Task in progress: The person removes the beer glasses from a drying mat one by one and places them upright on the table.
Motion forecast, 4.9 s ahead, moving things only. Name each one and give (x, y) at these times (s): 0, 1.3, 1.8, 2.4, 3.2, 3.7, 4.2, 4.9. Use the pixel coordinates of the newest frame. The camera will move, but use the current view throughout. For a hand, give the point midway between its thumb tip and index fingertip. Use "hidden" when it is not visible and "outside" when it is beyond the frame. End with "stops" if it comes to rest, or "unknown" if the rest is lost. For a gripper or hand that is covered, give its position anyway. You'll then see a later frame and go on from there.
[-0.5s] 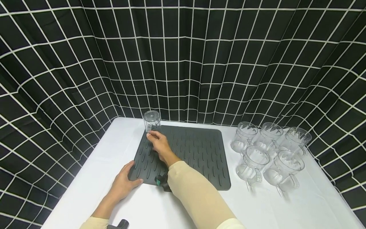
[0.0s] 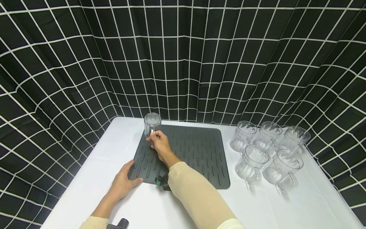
clear glass beer mug: (153, 125) (159, 129) (165, 129) (181, 134) (192, 143) (192, 147) (192, 148) (186, 148)
right hand: (154, 135) (162, 138) (166, 142) (178, 150) (189, 164) (189, 169) (190, 171) (199, 160)

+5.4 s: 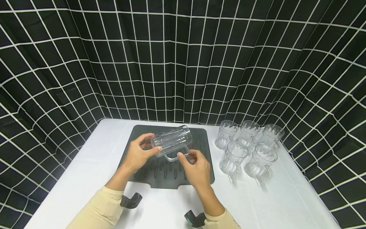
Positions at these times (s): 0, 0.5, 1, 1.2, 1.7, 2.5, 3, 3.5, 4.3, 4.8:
clear glass beer mug: (172, 141) (171, 140) (171, 140) (171, 140) (170, 141) (182, 143) (186, 143) (197, 145) (227, 140) (264, 137)
left hand: (161, 141) (162, 144) (164, 148) (165, 149) (167, 151) (166, 153) (155, 154) (136, 158) (127, 165) (126, 168)
right hand: (187, 153) (185, 152) (184, 151) (184, 151) (185, 151) (187, 157) (192, 161) (202, 164) (237, 162) (276, 159)

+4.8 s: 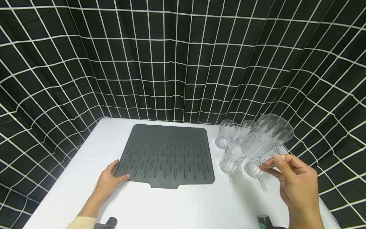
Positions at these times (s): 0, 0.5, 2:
clear glass beer mug: (265, 137) (290, 142) hidden
right hand: (277, 159) (304, 165) unknown

